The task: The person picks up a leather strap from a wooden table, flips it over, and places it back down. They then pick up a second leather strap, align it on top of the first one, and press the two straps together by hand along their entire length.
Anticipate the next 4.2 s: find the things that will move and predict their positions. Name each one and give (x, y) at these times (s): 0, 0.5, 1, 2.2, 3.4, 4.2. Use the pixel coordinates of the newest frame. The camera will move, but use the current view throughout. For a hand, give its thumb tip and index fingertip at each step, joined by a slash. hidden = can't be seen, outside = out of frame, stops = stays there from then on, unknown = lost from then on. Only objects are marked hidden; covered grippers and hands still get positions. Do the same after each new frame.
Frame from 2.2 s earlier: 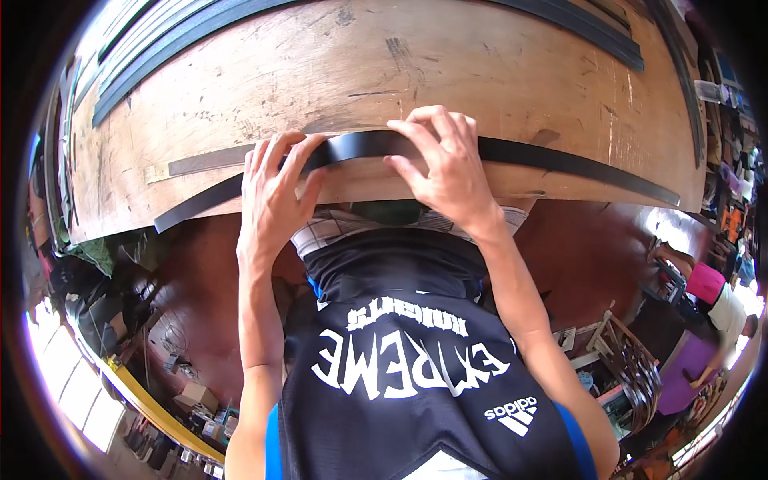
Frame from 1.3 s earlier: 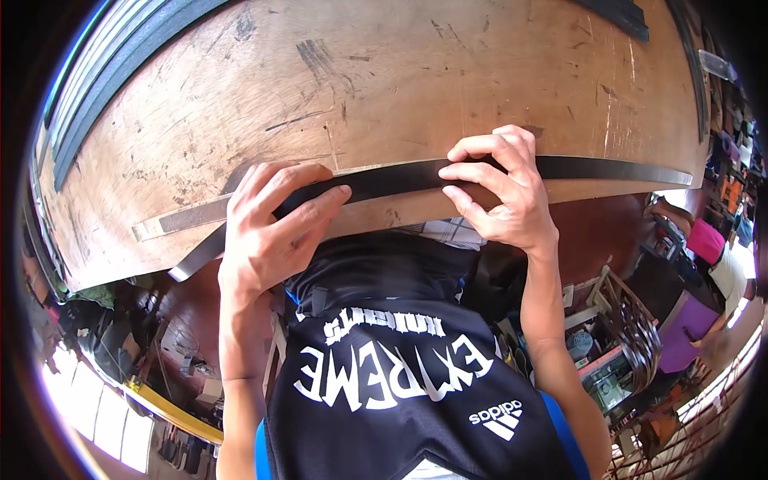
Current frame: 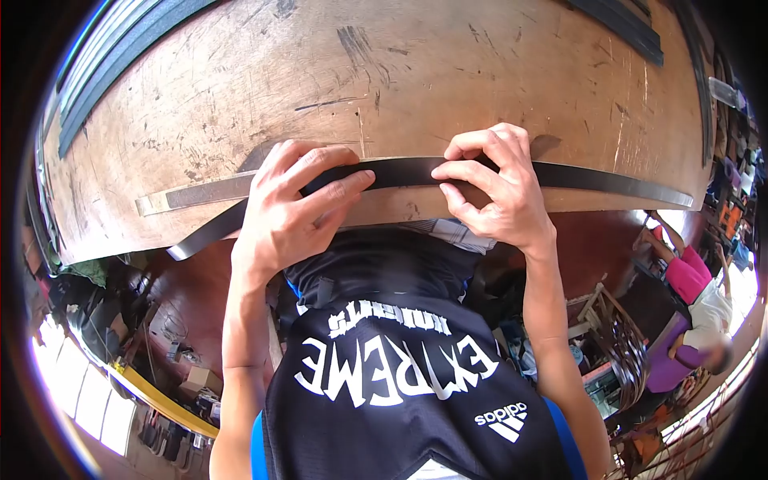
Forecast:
black leather strap: (402, 172) (396, 173) (394, 170) (378, 171) (431, 179) (402, 174)
left hand: (343, 199)/(371, 175) (341, 200)/(370, 176) (343, 194)/(368, 173) (347, 193)/(365, 169) (333, 209)/(350, 185) (328, 208)/(346, 180)
right hand: (449, 187)/(446, 178) (433, 187)/(426, 176) (434, 185)/(427, 176) (366, 227)/(384, 147) (467, 198)/(471, 168) (449, 187)/(442, 172)

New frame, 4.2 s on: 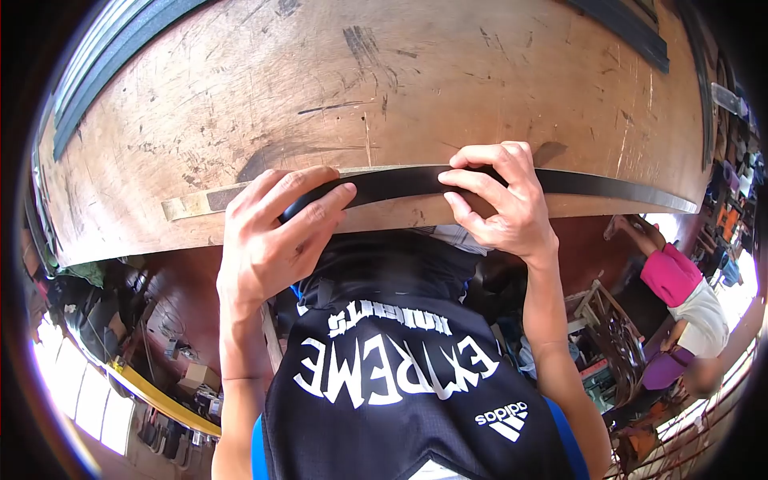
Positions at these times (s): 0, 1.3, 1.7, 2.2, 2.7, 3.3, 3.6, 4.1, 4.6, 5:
black leather strap: (408, 181) (400, 181) (393, 181) (382, 180) (375, 182) (379, 190) (382, 189) (376, 189) (365, 190) (350, 191)
brown leather strap with tan end: (216, 200) (215, 201) (216, 200) (216, 202) (215, 202) (192, 216) (195, 218) (203, 214) (207, 211) (198, 214)
left hand: (332, 215)/(352, 188) (334, 214)/(352, 188) (332, 215)/(354, 185) (333, 210)/(353, 187) (334, 212)/(352, 188) (303, 239)/(314, 197) (300, 222)/(319, 194) (303, 221)/(326, 196) (305, 220)/(325, 196) (287, 220)/(313, 189)
right hand: (454, 193)/(448, 179) (441, 193)/(436, 180) (429, 194)/(422, 180) (416, 194)/(408, 182) (405, 196)/(396, 184) (421, 197)/(420, 185) (424, 199)/(423, 187) (411, 199)/(406, 187) (400, 199)/(389, 189) (378, 201)/(371, 188)

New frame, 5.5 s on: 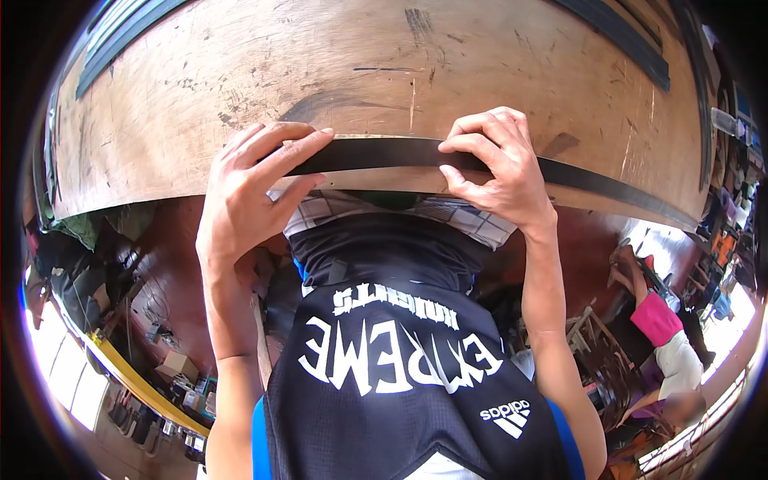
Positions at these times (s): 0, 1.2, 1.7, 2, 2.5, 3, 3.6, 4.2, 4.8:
black leather strap: (418, 152) (413, 152) (402, 150) (399, 150) (382, 150) (369, 150) (399, 149) (390, 150) (389, 150)
right hand: (448, 167)/(449, 150) (439, 168)/(439, 157) (427, 165)/(424, 149) (426, 166)/(423, 151) (406, 167)/(403, 154) (393, 167)/(386, 149) (434, 165)/(428, 148) (415, 166)/(411, 152) (415, 167)/(408, 153)

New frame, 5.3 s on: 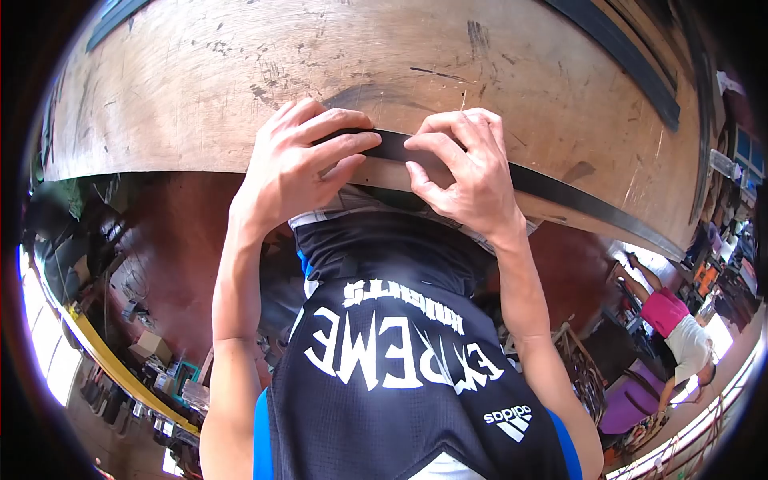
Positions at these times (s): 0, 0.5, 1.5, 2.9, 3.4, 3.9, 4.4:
black leather strap: (398, 146) (396, 146) (404, 151) (382, 146) (382, 147) (382, 145) (383, 137)
left hand: (347, 157)/(374, 136) (351, 158)/(376, 136) (337, 167)/(364, 141) (319, 160)/(347, 135) (314, 167)/(343, 140) (319, 165)/(340, 137) (182, 151)/(179, 121)
right hand: (416, 166)/(415, 145) (412, 165)/(412, 143) (426, 168)/(425, 151) (405, 165)/(401, 149) (406, 167)/(401, 151) (407, 164)/(399, 147) (405, 187)/(404, 130)

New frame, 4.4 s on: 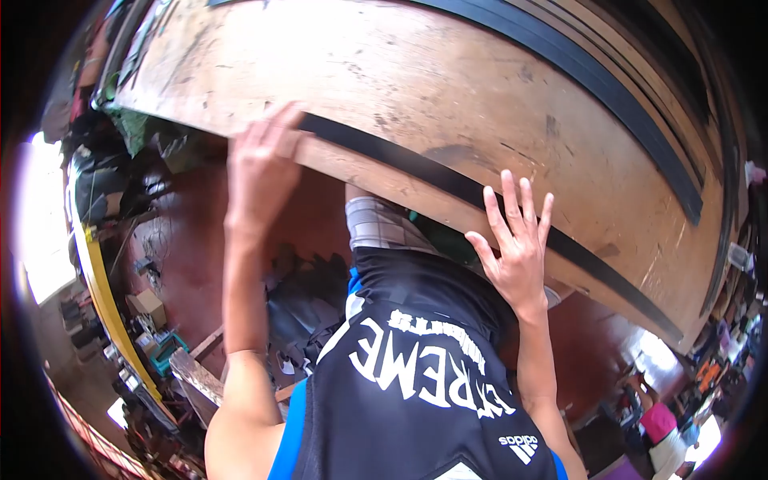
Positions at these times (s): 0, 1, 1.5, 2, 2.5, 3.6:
black leather strap: (468, 190) (449, 181) (455, 184) (450, 181) (481, 197) (498, 207)
left hand: (294, 140)/(303, 114) (294, 139)/(295, 111) (422, 193)/(419, 151) (343, 157)/(349, 127) (423, 190)/(431, 147) (450, 220)/(466, 184)

